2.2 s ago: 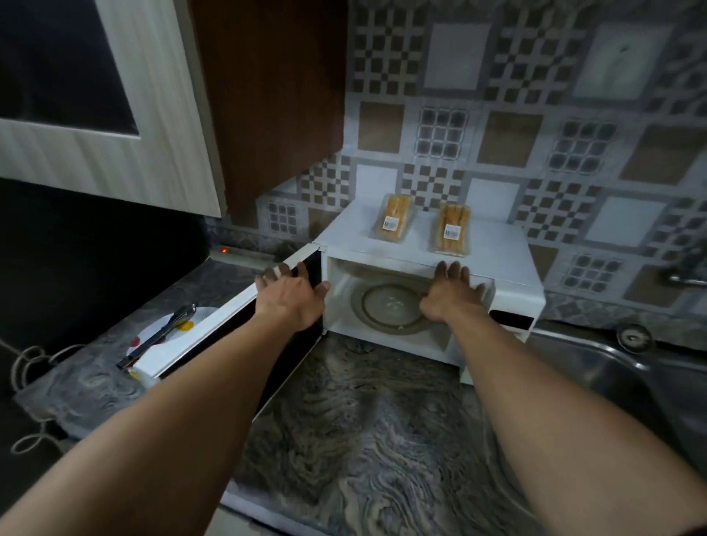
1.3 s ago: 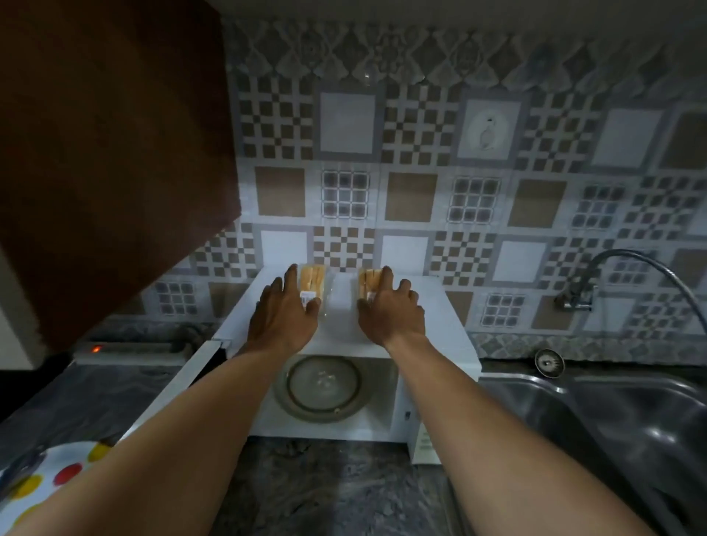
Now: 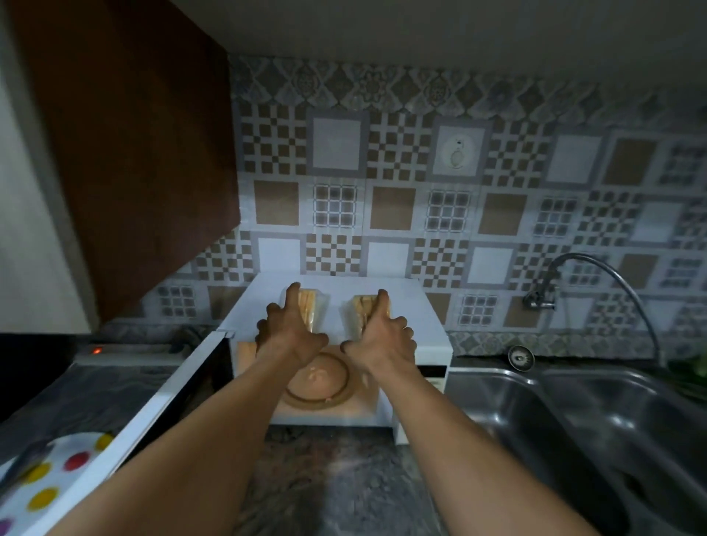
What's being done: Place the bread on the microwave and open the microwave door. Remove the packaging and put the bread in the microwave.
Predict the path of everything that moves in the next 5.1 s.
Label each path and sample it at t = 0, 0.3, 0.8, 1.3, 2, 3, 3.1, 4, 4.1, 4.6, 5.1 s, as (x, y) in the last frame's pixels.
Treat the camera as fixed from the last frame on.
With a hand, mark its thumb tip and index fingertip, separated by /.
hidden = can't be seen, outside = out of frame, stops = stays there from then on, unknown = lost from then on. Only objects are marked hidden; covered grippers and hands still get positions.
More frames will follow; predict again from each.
clear plastic clamshell package with barcode: (306, 309) (299, 378) (288, 481) (270, 504) (262, 514) stops
clear plastic clamshell package with barcode: (365, 313) (372, 382) (363, 483) (359, 506) (355, 511) (363, 515) (364, 515) (364, 517) (364, 516) (368, 488) (366, 477)
sliced bread sandwich: (306, 307) (298, 374) (286, 480) (272, 501) (263, 511) stops
sliced bread sandwich: (366, 309) (372, 378) (364, 481) (357, 505) (361, 520) (361, 520) (361, 520) (361, 520) (361, 520) (364, 510) (363, 500)
left hand: (328, 337)/(295, 283) (327, 417)/(284, 343) (310, 523)/(276, 452) (291, 533)/(260, 471) (296, 530)/(256, 473) outside outside (340, 528)/(340, 499) (338, 515)/(343, 498) (347, 465)/(350, 463) (344, 451)/(347, 449)
right hand: (343, 346)/(383, 294) (344, 428)/(395, 356) (335, 531)/(388, 454) outside/(380, 479) outside/(373, 476) outside outside (373, 526)/(369, 507) (375, 511)/(379, 483) (347, 528)/(383, 506) (346, 523)/(382, 508)

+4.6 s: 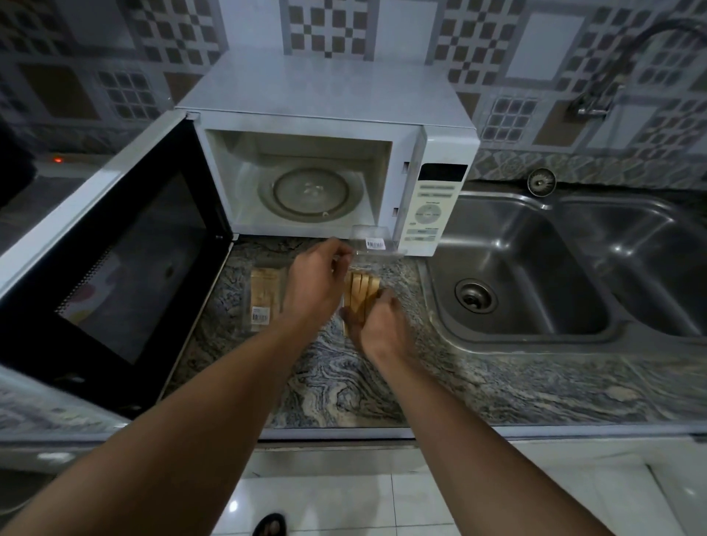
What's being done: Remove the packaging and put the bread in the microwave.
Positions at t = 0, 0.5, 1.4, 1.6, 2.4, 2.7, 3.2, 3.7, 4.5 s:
clear plastic clamshell package with barcode: (366, 279) (364, 269) (362, 289) (359, 293) (364, 304) (366, 296) stops
sliced bread sandwich: (361, 295) (361, 288) (400, 295) (407, 288) (395, 238) (373, 211) (340, 177) (328, 175) (332, 172)
left hand: (346, 254)/(349, 254) (342, 243)/(345, 241) (333, 263)/(334, 265) (328, 278)/(328, 278) (343, 295)/(349, 289) (324, 286)/(327, 279) (331, 279)/(331, 251) (332, 282)/(333, 259) (328, 283)/(330, 263)
right hand: (345, 308)/(380, 294) (344, 305)/(378, 296) (384, 308)/(421, 297) (393, 303)/(427, 294) (381, 251)/(413, 241) (362, 226)/(393, 213) (328, 189)/(351, 182) (319, 183)/(341, 176) (327, 179)/(348, 172)

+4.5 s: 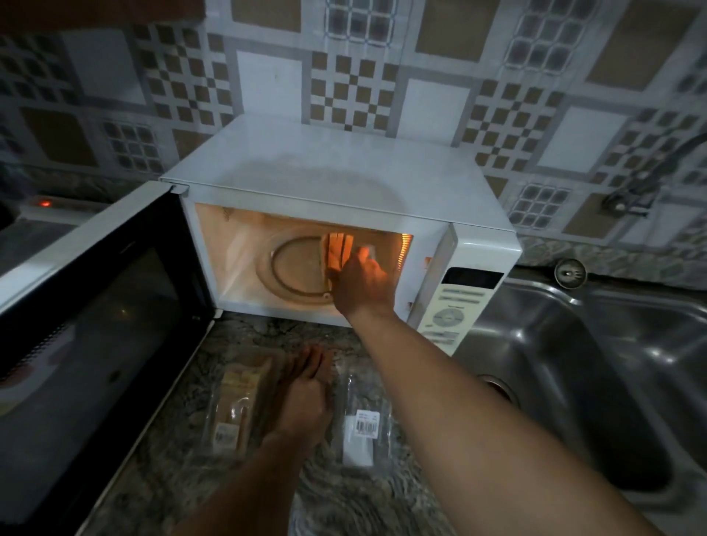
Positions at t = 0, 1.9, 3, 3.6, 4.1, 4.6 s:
clear plastic clamshell package with barcode: (236, 407) (244, 396) (241, 386) (236, 376) (246, 361) (239, 350)
sliced bread sandwich: (236, 404) (240, 392) (234, 386) (220, 414) (238, 386) (240, 369)
left hand: (320, 387)/(326, 358) (199, 470)/(211, 442) (198, 452)/(199, 429) (191, 414)/(193, 374) (197, 366)/(205, 352) (191, 361)/(201, 349)
right hand: (332, 265)/(358, 257) (226, 478)/(223, 425) (230, 450)/(234, 411) (228, 389)/(238, 385) (252, 396)/(259, 383) (237, 388)/(247, 386)

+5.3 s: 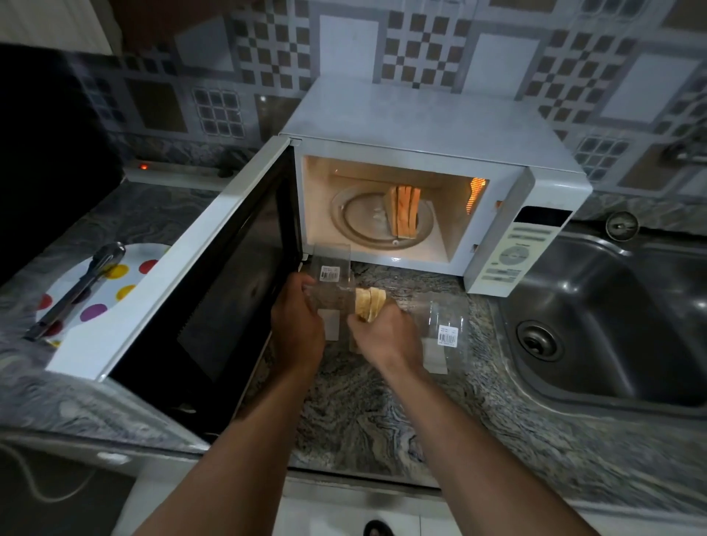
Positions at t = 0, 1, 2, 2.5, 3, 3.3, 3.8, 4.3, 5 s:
clear plastic clamshell package with barcode: (328, 296) (327, 306) (327, 306) (327, 306) (327, 306) (327, 306) (327, 306) (336, 310) (337, 312)
sliced bread sandwich: (370, 305) (415, 245) (376, 200) (376, 200) (376, 209) stops
left hand: (306, 303)/(312, 285) (383, 306)/(390, 279) (385, 305)/(382, 282) (392, 313)/(386, 286) (382, 326)/(386, 300) (378, 390)/(390, 367) (311, 355)/(298, 346) (308, 335)/(309, 329) (311, 341)/(316, 334)
right hand: (351, 311)/(371, 325) (400, 250)/(418, 250) (368, 201)/(373, 193) (371, 201)/(382, 184) (385, 246)/(391, 231) (359, 280)/(371, 271) (345, 337)/(342, 275) (342, 336)/(359, 274) (354, 343)/(361, 280)

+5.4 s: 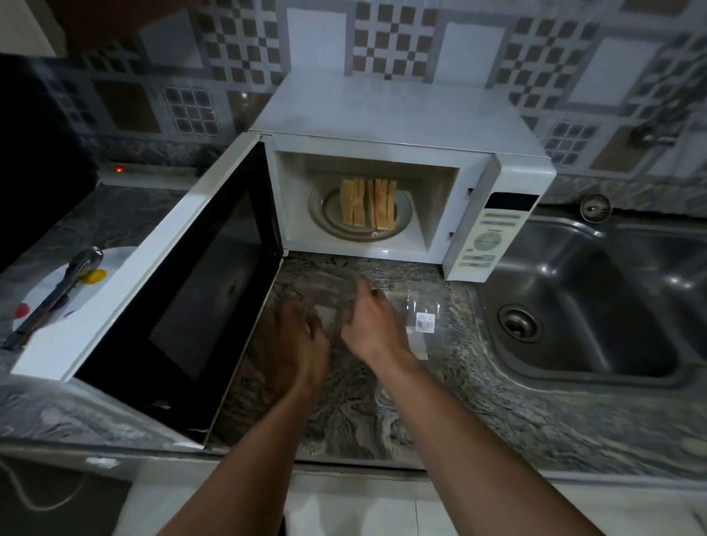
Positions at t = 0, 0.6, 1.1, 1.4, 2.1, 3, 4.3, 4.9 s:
clear plastic clamshell package with barcode: (323, 301) (326, 306) (326, 306) (326, 306) (328, 303) (338, 280) (358, 88) (361, 80)
clear plastic clamshell package with barcode: (423, 320) (423, 322) (420, 323) (418, 322) (419, 317) (460, 302) (434, 93) (434, 85)
left hand: (310, 315)/(304, 314) (406, 340)/(405, 329) (394, 346)/(394, 326) (394, 350)/(391, 330) (353, 328)/(307, 280) (361, 319)/(297, 241) (378, 104)/(336, 44) (390, 91)/(335, 33)
right hand: (346, 318)/(357, 278) (436, 349)/(435, 322) (427, 358)/(432, 326) (431, 359)/(433, 325) (386, 343)/(447, 293) (424, 344)/(503, 276) (415, 104)/(470, 55) (416, 88)/(472, 48)

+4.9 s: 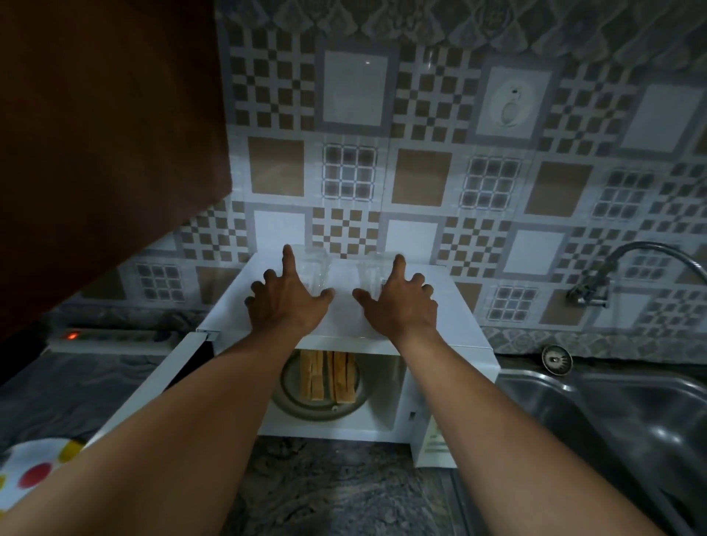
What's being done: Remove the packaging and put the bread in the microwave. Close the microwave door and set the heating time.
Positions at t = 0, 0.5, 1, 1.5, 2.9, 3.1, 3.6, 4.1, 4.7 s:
white microwave door with dark window: (164, 378) (164, 378) outside outside (303, 407) (303, 399) stops
left hand: (333, 289)/(283, 244) (226, 335)/(218, 308) (44, 470)/(84, 445) (129, 482)/(156, 438) (353, 360)/(336, 318) (362, 356)/(343, 319) (353, 352)/(341, 318) (387, 474)/(364, 419) (413, 532)/(394, 487)
right hand: (356, 288)/(403, 254) (295, 332)/(336, 297) outside/(91, 500) outside (414, 376)/(402, 321) (411, 367)/(404, 325) (414, 371)/(405, 326) (434, 423)/(446, 362) (459, 432)/(469, 413)

